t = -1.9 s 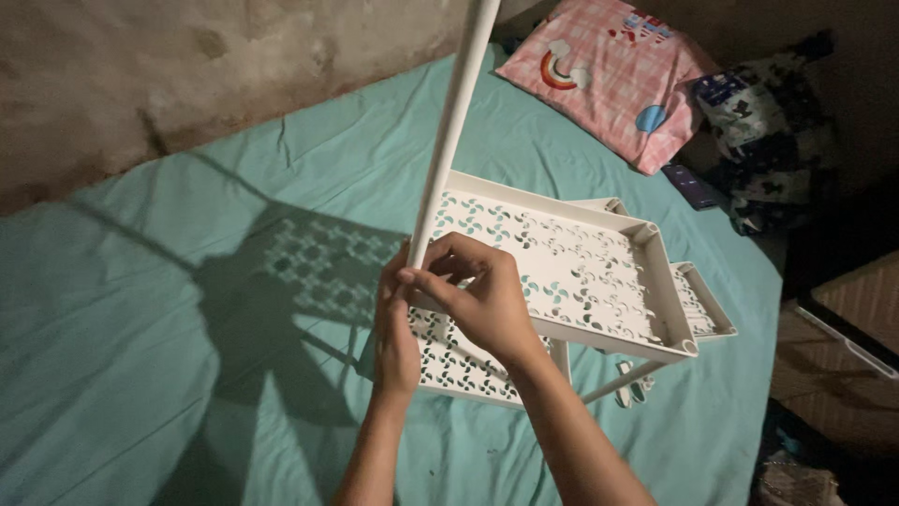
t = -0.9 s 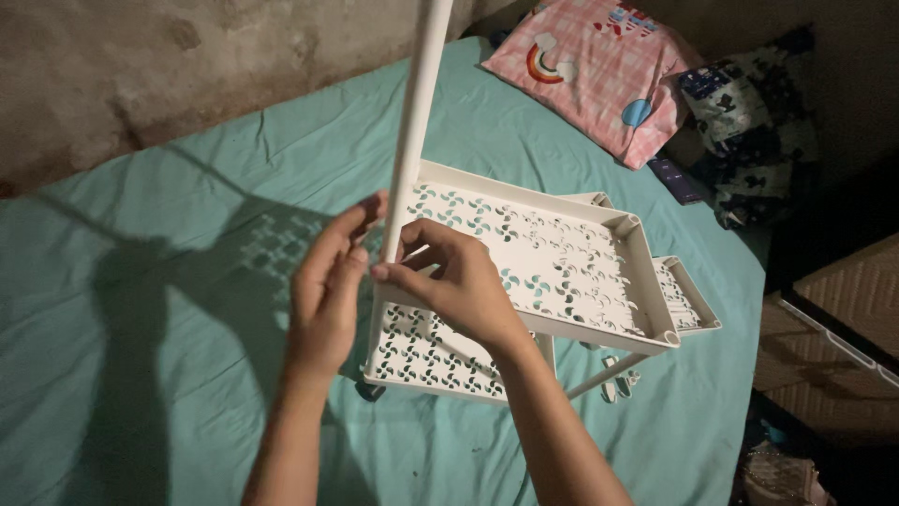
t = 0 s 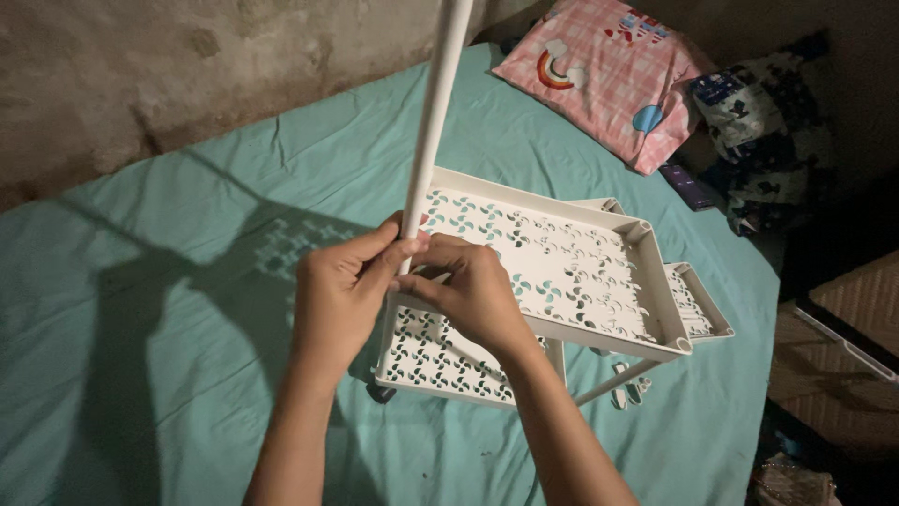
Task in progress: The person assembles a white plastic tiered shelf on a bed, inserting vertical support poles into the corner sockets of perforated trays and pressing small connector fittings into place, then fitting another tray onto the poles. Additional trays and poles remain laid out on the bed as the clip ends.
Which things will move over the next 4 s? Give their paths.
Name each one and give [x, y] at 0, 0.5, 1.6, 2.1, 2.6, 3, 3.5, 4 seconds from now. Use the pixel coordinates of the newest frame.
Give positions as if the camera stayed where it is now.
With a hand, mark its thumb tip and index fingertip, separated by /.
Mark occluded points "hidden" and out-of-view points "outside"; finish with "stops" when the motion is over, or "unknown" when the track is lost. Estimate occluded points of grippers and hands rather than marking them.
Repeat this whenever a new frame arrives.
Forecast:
white plastic pole: [430, 126] [440, 126] [450, 151] [467, 136] [444, 132] [470, 136] [471, 148] [470, 135]
left hand: [411, 242]/[411, 219] [415, 248]/[401, 221] [392, 299]/[404, 266] [409, 299]/[411, 265] [395, 303]/[397, 270] [413, 289]/[414, 254] [421, 279]/[423, 249] [412, 269]/[418, 234]
right hand: [399, 284]/[398, 266] [403, 280]/[396, 270] [397, 289]/[406, 270] [405, 274]/[411, 267] [395, 279]/[389, 269] [474, 206]/[434, 215] [462, 237]/[448, 213] [427, 226]/[446, 211]

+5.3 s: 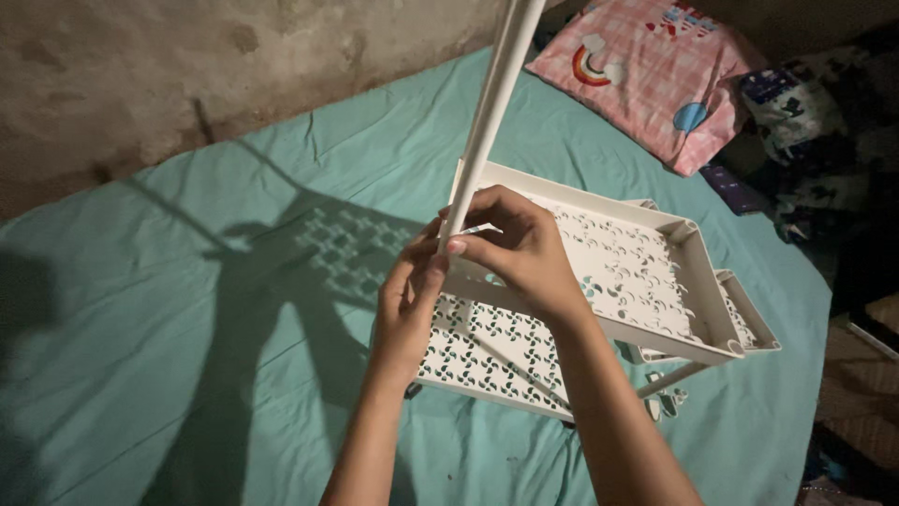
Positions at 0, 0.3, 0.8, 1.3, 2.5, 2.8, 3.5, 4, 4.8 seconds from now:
white plastic pole: [487, 121] [483, 119] [476, 116] [472, 127] [460, 126] [457, 127] [447, 125] [452, 128] [456, 136]
left hand: [441, 263]/[447, 228] [438, 263]/[448, 238] [432, 263]/[433, 227] [434, 261]/[441, 239] [432, 268]/[437, 240] [430, 269]/[429, 234] [425, 270]/[424, 242] [431, 274]/[426, 241] [435, 279]/[430, 248]
right hand: [456, 244]/[460, 219] [445, 249]/[446, 234] [434, 252]/[443, 239] [441, 241]/[436, 229] [441, 246]/[451, 221] [431, 260]/[450, 234] [429, 255]/[434, 247] [437, 258]/[429, 245] [438, 259]/[455, 244]

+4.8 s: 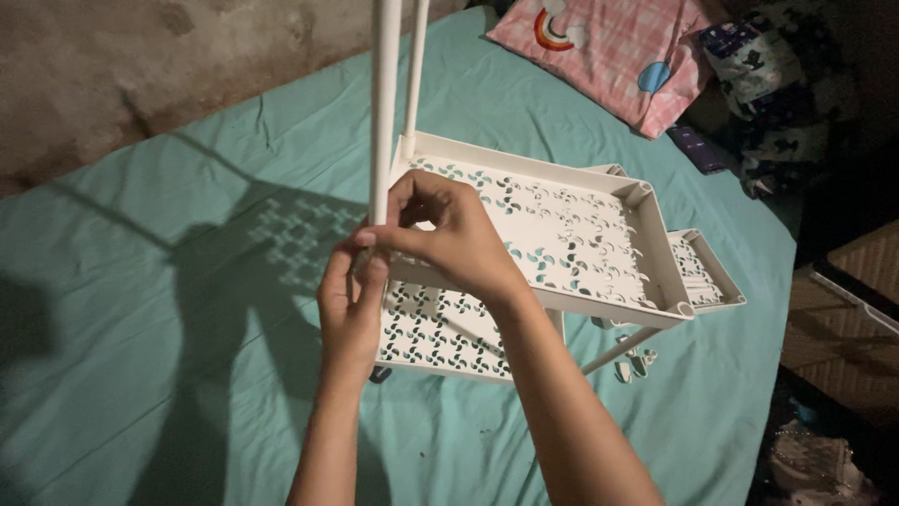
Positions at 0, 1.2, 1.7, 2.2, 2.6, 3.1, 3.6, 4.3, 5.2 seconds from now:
white plastic pole: [382, 107] [391, 107] [409, 109] [439, 102] [440, 101] [407, 102] [394, 103] [401, 106] [422, 104]
left hand: [377, 260]/[372, 229] [384, 253]/[381, 223] [395, 256]/[391, 221] [415, 261]/[402, 215] [415, 265]/[399, 218] [402, 265]/[390, 223] [379, 258]/[389, 226] [381, 255]/[390, 227] [408, 265]/[404, 229]
right hand: [368, 239]/[387, 222] [376, 234]/[384, 206] [390, 226]/[404, 211] [409, 223]/[414, 208] [414, 215]/[410, 205] [401, 220]/[389, 204] [395, 221]/[385, 203] [384, 244]/[396, 211] [404, 233]/[408, 223]

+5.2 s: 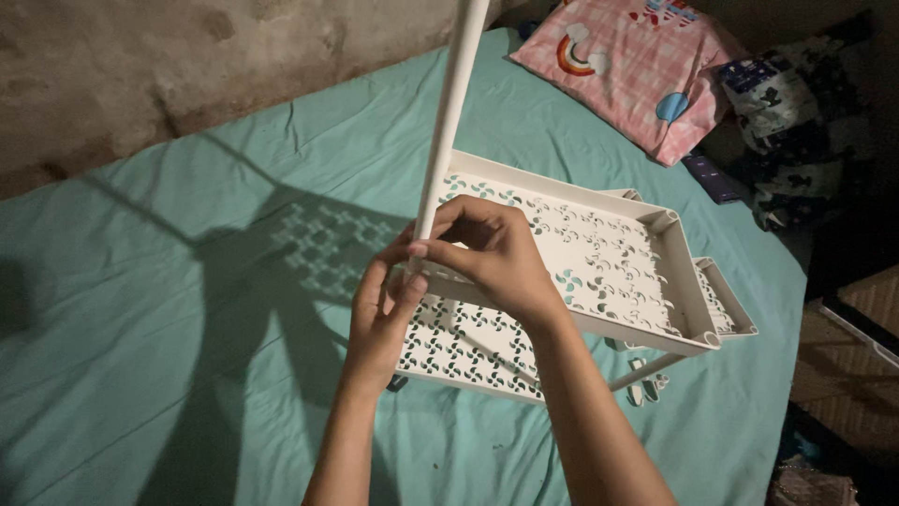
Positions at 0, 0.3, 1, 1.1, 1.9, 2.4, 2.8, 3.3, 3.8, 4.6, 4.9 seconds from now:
white plastic pole: [445, 124] [448, 127] [446, 121] [448, 117] [542, 142] [601, 188] [691, 207] [717, 202] [694, 161] [619, 208] [600, 236]
left hand: [421, 278]/[418, 241] [419, 278]/[418, 242] [414, 271]/[411, 237] [416, 263]/[415, 242] [419, 259]/[410, 249] [452, 244]/[445, 230] [535, 224]/[538, 207] [596, 180]/[588, 165] [589, 147]/[579, 140] [536, 211]/[530, 214] [527, 247]/[518, 248]
right hand: [420, 247]/[425, 237] [422, 241]/[415, 226] [428, 226]/[410, 202] [430, 225]/[412, 196] [542, 148]/[654, 61] [668, 167]/[756, 114] [784, 207]/[863, 181] [810, 221]/[858, 214] [772, 168]/[804, 162] [677, 201]/[699, 204] [654, 225]/[675, 225]

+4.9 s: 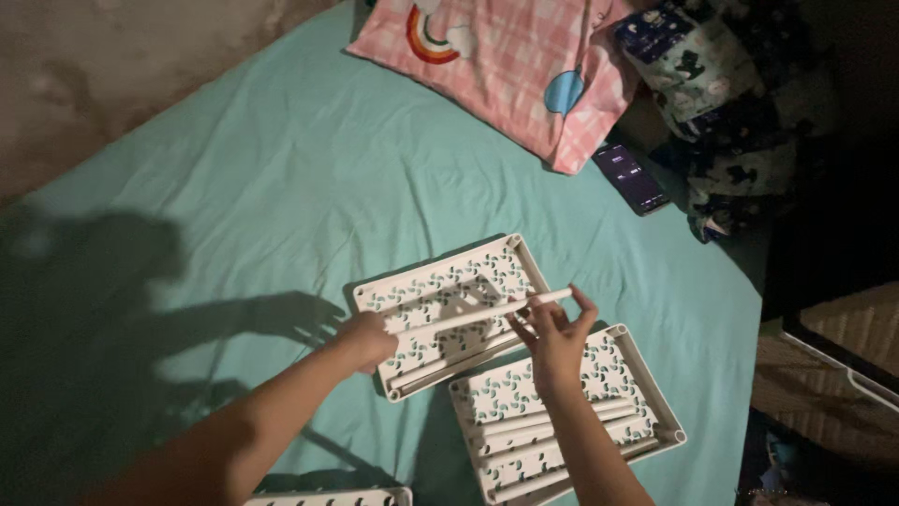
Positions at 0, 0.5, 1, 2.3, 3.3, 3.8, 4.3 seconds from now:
white plastic pole: [478, 316] [462, 323] [462, 335] hidden hidden hidden hidden
left hand: [389, 342]/[385, 336] [395, 355]/[393, 340] [391, 373]/[394, 369] [294, 452]/[341, 418] [49, 466]/[1, 418] [70, 477]/[40, 410] [54, 484]/[38, 428]
right hand: [536, 304]/[568, 290] [526, 308]/[539, 300] [523, 313]/[532, 318] [434, 420]/[402, 389] outside/[195, 463] [42, 468]/[46, 398] [60, 429]/[89, 395]

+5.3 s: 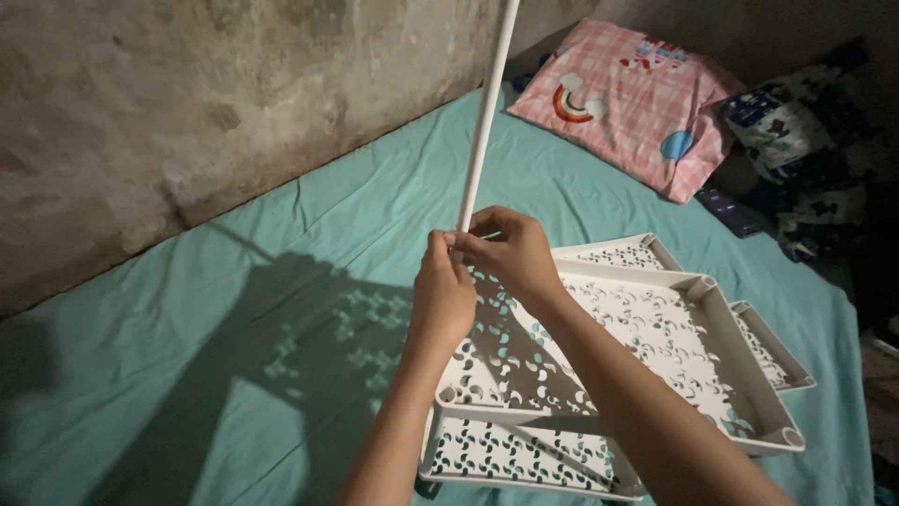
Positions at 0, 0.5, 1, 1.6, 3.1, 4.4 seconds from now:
left hand: [458, 253]/[455, 240] [460, 262]/[451, 242] [444, 258]/[444, 245] [442, 266]/[441, 251] [456, 271]/[457, 250] [447, 270]/[449, 248]

